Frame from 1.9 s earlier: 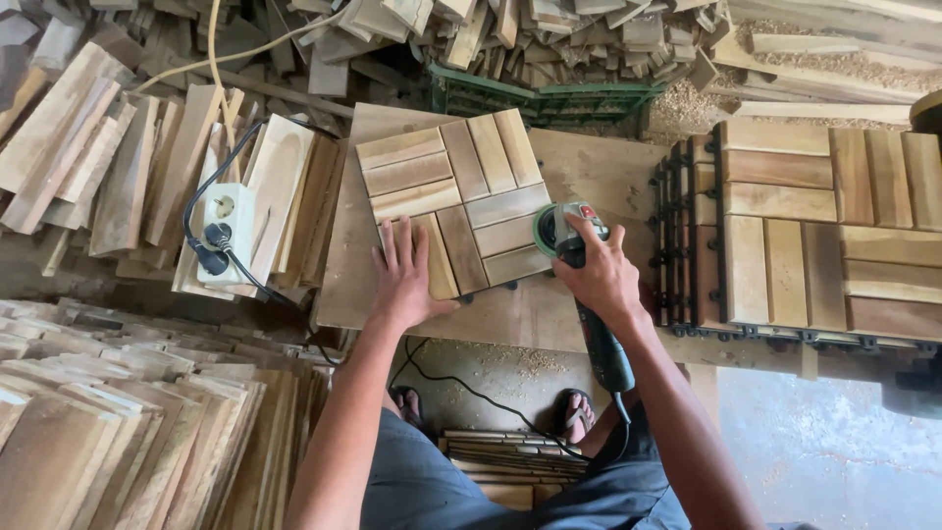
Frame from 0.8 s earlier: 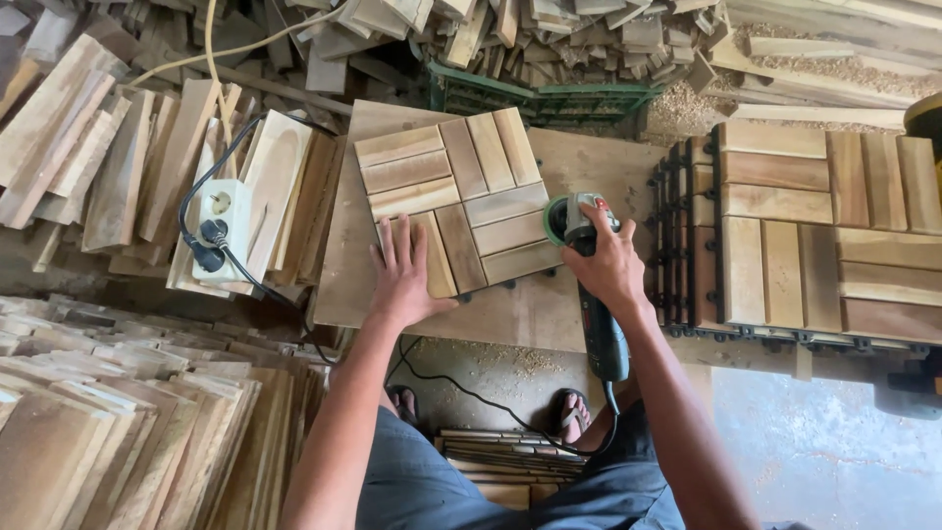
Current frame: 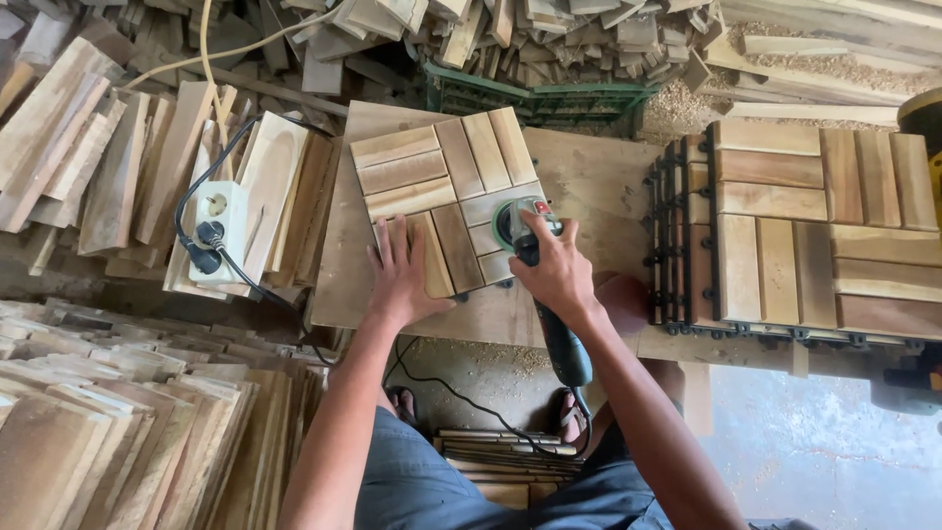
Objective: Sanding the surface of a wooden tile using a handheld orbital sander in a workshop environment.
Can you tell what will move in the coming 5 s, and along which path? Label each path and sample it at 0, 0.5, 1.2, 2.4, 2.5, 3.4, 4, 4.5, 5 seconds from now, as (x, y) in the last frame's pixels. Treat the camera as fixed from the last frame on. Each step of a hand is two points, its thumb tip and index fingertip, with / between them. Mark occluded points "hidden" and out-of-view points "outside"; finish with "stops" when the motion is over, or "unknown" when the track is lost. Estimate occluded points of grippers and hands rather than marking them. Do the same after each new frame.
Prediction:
teal corded sander with green disc: (548, 291) (519, 298) (542, 293) (579, 281) (581, 279) (515, 290) (568, 279) (590, 278) (590, 296)
right hand: (513, 266)/(524, 216) (485, 276)/(490, 224) (508, 267)/(516, 219) (549, 248)/(566, 203) (551, 244)/(570, 201) (481, 269)/(487, 218) (539, 250)/(551, 203) (561, 246)/(577, 203) (559, 264)/(572, 219)

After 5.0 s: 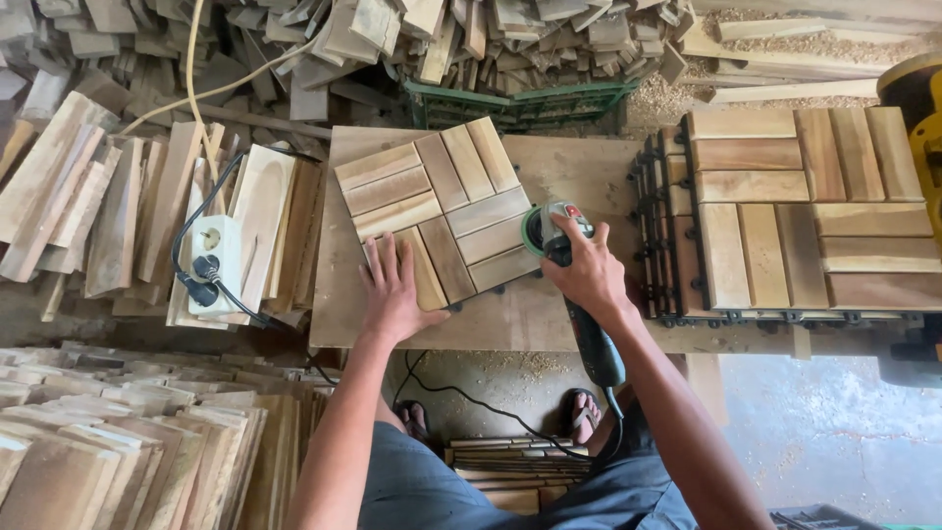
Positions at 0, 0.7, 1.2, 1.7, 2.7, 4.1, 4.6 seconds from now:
teal corded sander with green disc: (578, 294) (572, 298) (576, 296) (553, 301) (532, 322) (583, 312) (535, 334)
right hand: (545, 266)/(555, 220) (538, 271)/(546, 225) (540, 268)/(552, 221) (515, 280)/(520, 232) (491, 300)/(494, 252) (551, 281)/(564, 236) (497, 316)/(500, 266)

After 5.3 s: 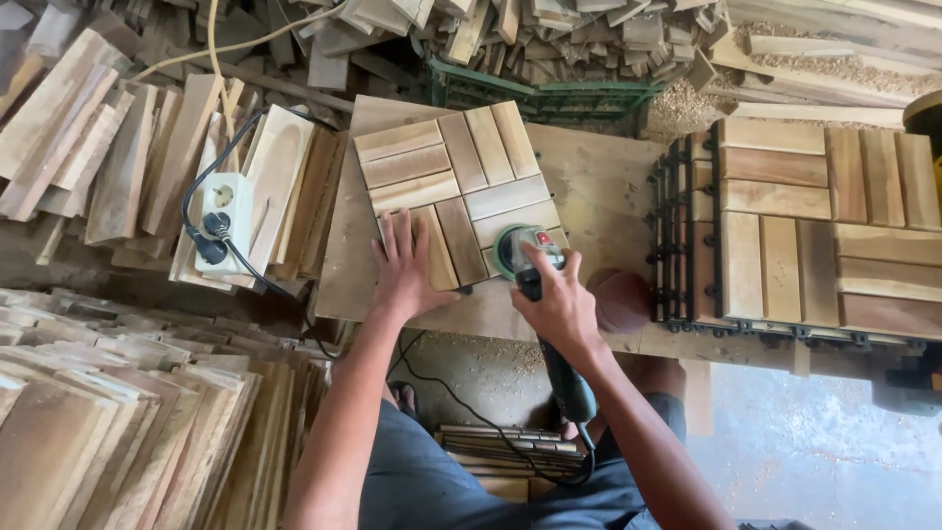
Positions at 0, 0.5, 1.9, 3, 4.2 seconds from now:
teal corded sander with green disc: (549, 324) (544, 325) (525, 322) (543, 298) (550, 284)
right hand: (514, 298)/(524, 249) (510, 301)/(519, 251) (490, 298)/(497, 248) (511, 272)/(525, 224) (519, 254)/(535, 207)

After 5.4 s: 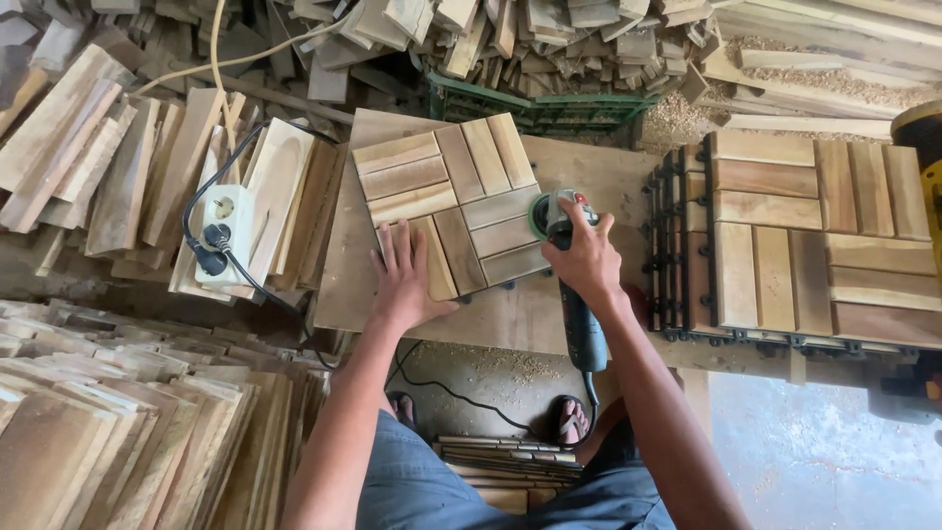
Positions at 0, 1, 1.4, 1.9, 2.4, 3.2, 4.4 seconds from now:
teal corded sander with green disc: (574, 281) (547, 269) (551, 264) (511, 269) (550, 261) (512, 271) (562, 262)
right hand: (546, 249)/(563, 204) (518, 237)/(529, 193) (525, 232)/(540, 187) (479, 243)/(486, 194) (522, 230)/(535, 185) (479, 245)/(484, 197) (541, 227)/(559, 184)

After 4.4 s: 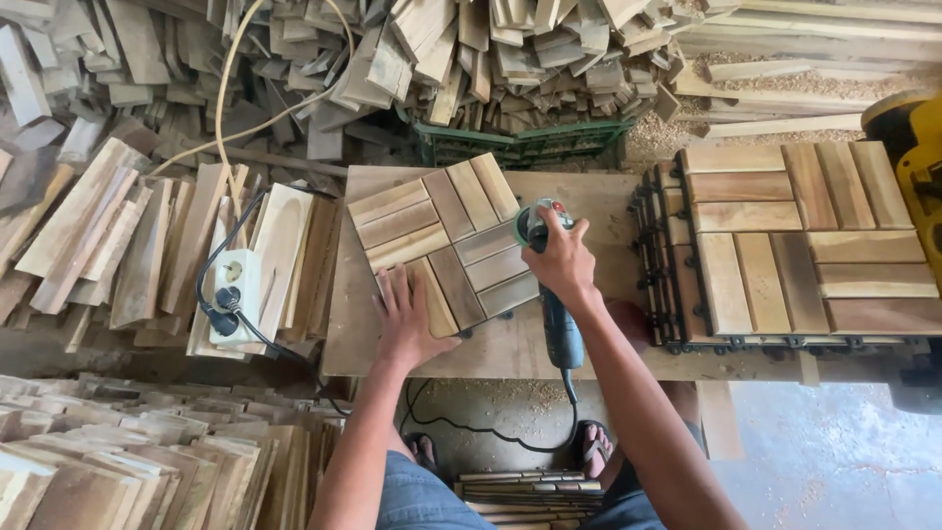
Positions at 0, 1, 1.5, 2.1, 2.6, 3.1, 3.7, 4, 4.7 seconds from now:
teal corded sander with green disc: (553, 286) (559, 292) (527, 304) (561, 293) (525, 321) (567, 312) (529, 331) (543, 328) (555, 331)
right hand: (529, 255)/(541, 213) (531, 265)/(540, 221) (493, 280)/(497, 233) (535, 264)/(545, 221) (491, 298)/(494, 252) (536, 284)/(543, 240) (491, 310)/(493, 261) (505, 307)/(508, 260) (519, 309)/(525, 262)

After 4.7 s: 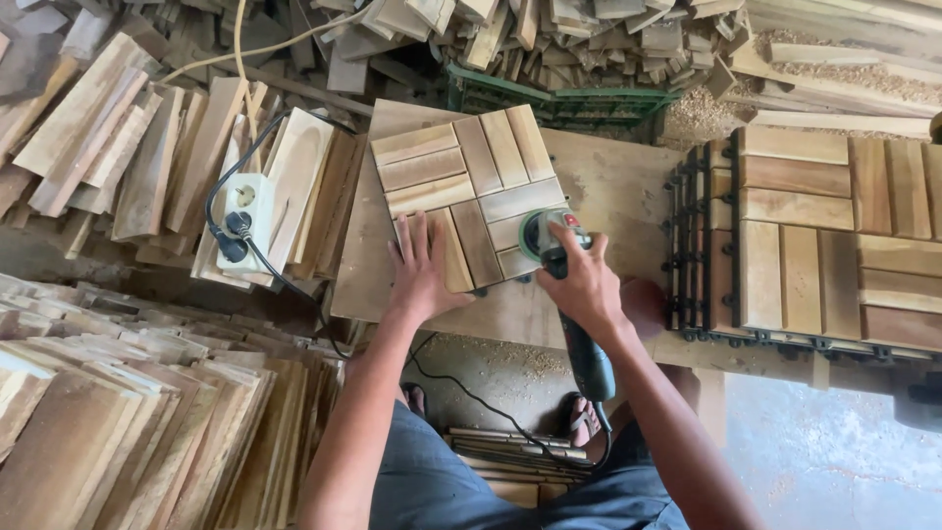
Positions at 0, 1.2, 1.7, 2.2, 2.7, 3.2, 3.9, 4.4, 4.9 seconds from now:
teal corded sander with green disc: (573, 305) (576, 319) (567, 324) (606, 306) (546, 320) (599, 301) (579, 304) (543, 316) (577, 305)
right hand: (539, 277)/(552, 229) (541, 291)/(554, 242) (531, 299)/(540, 250) (579, 272)/(597, 227) (509, 296)/(517, 247) (570, 267)/(589, 223) (547, 274)/(561, 229) (508, 292)/(516, 243) (545, 275)/(559, 228)

